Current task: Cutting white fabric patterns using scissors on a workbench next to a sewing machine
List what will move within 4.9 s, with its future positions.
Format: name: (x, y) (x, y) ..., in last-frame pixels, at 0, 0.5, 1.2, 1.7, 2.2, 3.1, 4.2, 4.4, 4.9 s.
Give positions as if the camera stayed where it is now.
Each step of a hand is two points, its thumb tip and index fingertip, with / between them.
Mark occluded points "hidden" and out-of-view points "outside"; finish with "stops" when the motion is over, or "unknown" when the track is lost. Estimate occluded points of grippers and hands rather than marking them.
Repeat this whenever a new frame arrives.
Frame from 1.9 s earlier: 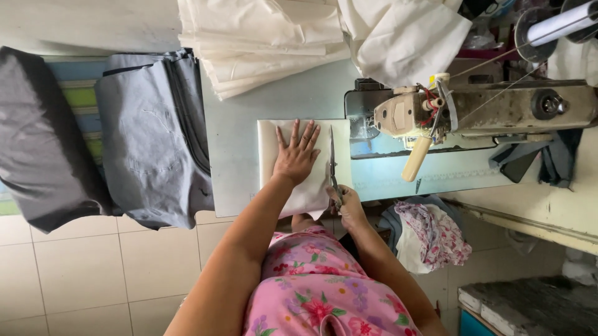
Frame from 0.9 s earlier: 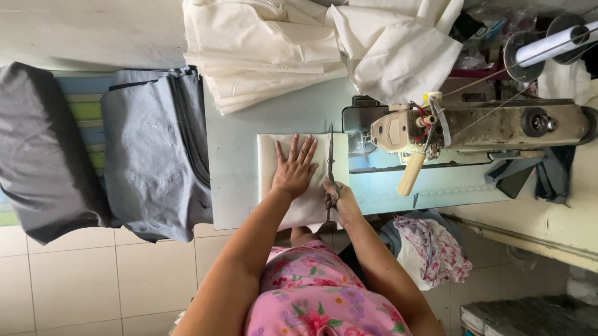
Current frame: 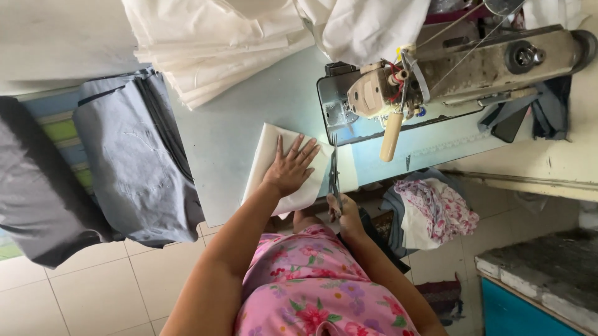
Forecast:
metal tailoring scissors: (335, 179) (387, 196) (354, 212) (323, 202) (334, 184) (331, 193) (334, 180) (334, 181) (382, 173)
folded white fabric with hem band: (288, 171) (272, 157) (260, 126) (263, 131) (261, 134) (265, 146) (268, 164) (269, 166) (271, 173)
left hand: (313, 168)/(319, 147) (284, 134)/(285, 112) (271, 169)/(279, 147) (280, 162)/(278, 159) (279, 155)/(280, 133) (294, 156)/(296, 134) (300, 180)/(304, 157) (300, 183)/(304, 159) (281, 155)/(271, 143)
right hand: (327, 194)/(332, 209) (369, 205)/(370, 217) (343, 228)/(348, 237) (339, 217)/(321, 223) (358, 197)/(332, 210) (347, 203)/(328, 215) (347, 190)/(328, 198) (345, 191)/(329, 202) (375, 185)/(372, 195)

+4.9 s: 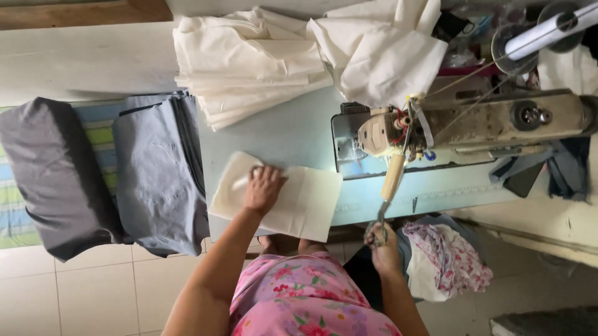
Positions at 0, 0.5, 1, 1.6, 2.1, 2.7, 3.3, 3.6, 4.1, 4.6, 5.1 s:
metal tailoring scissors: (383, 211) (419, 194) (427, 175) (442, 176) stops
folded white fabric with hem band: (278, 198) (265, 42) (255, 47) stops
long white fabric piece: (385, 63) (385, 63) (385, 63) (385, 63) (385, 63) (410, 68) (376, 62) (285, 220) (235, 129) (287, 192) (300, 196)
left hand: (288, 181)/(280, 169) (273, 24)/outside (272, 183)/(268, 159) (265, 191)/(267, 169) (284, 163)/(284, 146) (376, 40)/(375, 37) (339, 96)/(345, 93) (308, 207)/(306, 210) (154, 138)/(153, 120) (200, 217)/(197, 216) (290, 205)/(291, 183)
right hand: (376, 222)/(372, 231) (402, 213)/(411, 223) (414, 197)/(435, 190) (377, 250)/(385, 248) (417, 188)/(427, 173) (387, 219)/(381, 216) (353, 214)/(346, 204) (312, 192)/(306, 195) (323, 129)/(312, 105) (368, 216)/(362, 212) (334, 192)/(338, 173)

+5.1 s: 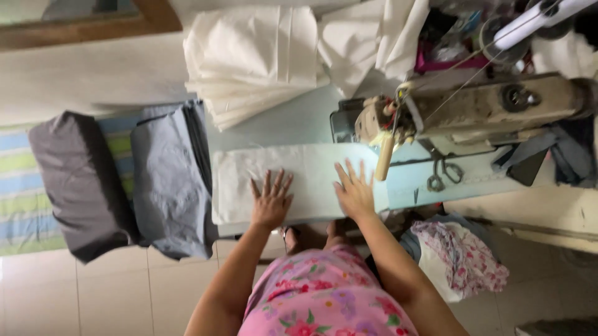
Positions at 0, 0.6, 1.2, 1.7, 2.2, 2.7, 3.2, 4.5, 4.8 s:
long white fabric piece: (299, 183) (322, 179) (322, 179) (322, 179) (322, 179) (322, 179) (322, 179) hidden hidden
long white fabric piece: (350, 51) (358, 52) (296, 94) (289, 166) (255, 144) (253, 135) (253, 157) (309, 175) (311, 175)
left hand: (292, 195)/(292, 175) (351, 51)/(348, 28) (285, 71)/(285, 63) (239, 168)/(255, 157) (209, 153)/(209, 145) (224, 137)/(226, 124) (153, 164)/(137, 154) (234, 198)/(234, 185) (238, 204)/(235, 186)
right hand: (333, 182)/(337, 164) (385, 190)/(383, 178) (335, 189)/(340, 169) (305, 164)/(305, 158) (295, 134)/(306, 142) (245, 150)/(243, 146) (334, 170)/(348, 154) (386, 195)/(392, 183) (386, 198)/(393, 184)

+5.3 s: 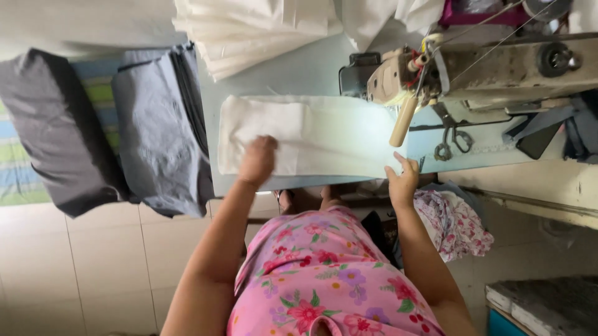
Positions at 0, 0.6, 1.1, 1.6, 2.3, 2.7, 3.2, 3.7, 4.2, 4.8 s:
long white fabric piece: (308, 136) (314, 136) (316, 140) (364, 141) stops
long white fabric piece: (418, 13) (418, 13) (418, 13) (418, 13) (418, 13) outside outside (289, 133) (279, 117) (240, 68)
left hand: (264, 147)/(271, 142) (296, 149)/(303, 129) (299, 155)/(304, 136) (238, 117)/(231, 99) outside outside outside (269, 103)/(264, 83) (287, 159)/(284, 152) (144, 121)/(146, 110)
right hand: (387, 166)/(396, 151) (399, 145)/(400, 124) (383, 140)/(388, 123) (371, 133)/(379, 124) (369, 179)/(360, 175) (394, 177)/(394, 176) (475, 115)/(497, 88) (297, 101)/(300, 107) (294, 120)/(298, 130) (349, 108)/(346, 107)

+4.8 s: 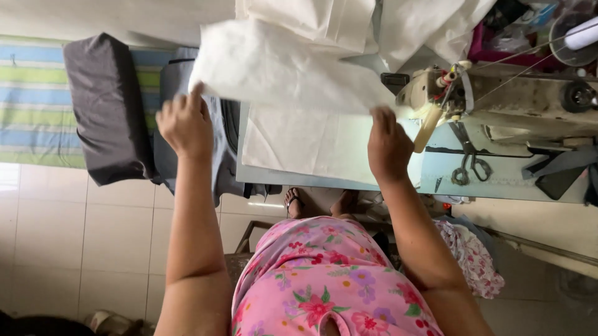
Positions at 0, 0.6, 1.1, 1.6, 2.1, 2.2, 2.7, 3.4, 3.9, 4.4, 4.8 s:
long white fabric piece: (285, 70) (315, 129) (331, 138) (332, 138) (332, 141) (332, 147) (377, 152) stops
long white fabric piece: (411, 26) (411, 26) (411, 26) (411, 26) (411, 26) (411, 26) (411, 26) outside (330, 106) (298, 123) (301, 121)
left hand: (197, 99)/(202, 90) (238, 136)/(225, 124) (246, 154)/(250, 146) (244, 157)/(247, 147) (292, 140)/(293, 121) (288, 144)/(291, 126) (291, 130)/(290, 112) (383, 19)/(386, 18) (329, 96)/(327, 74) (308, 144)/(315, 137) (317, 121)/(317, 121)
right hand: (379, 114)/(376, 112) (396, 154)/(405, 139) (392, 170)/(408, 156) (391, 173)/(405, 158) (401, 183)/(413, 163) (409, 186)/(420, 167) (394, 146)/(408, 140) (403, 153)/(409, 142) (340, 131)/(341, 129) (314, 143)/(320, 136) (328, 134)/(329, 127)

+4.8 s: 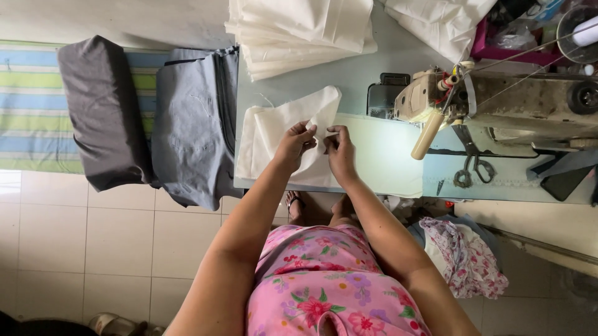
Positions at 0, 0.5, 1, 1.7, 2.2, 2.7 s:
long white fabric piece: (299, 126) (318, 116) (327, 140) (327, 148) (326, 147) (329, 154)
left hand: (316, 125)/(315, 124) (291, 105)/(291, 96) (245, 157)/(243, 146) (242, 172)/(242, 163) (282, 144)/(282, 124) (280, 152)/(277, 131)
right hand: (327, 138)/(328, 131) (349, 128)/(360, 113) (396, 175)/(398, 168) (392, 181)/(396, 173) (401, 188)/(410, 174) (343, 150)/(351, 128)

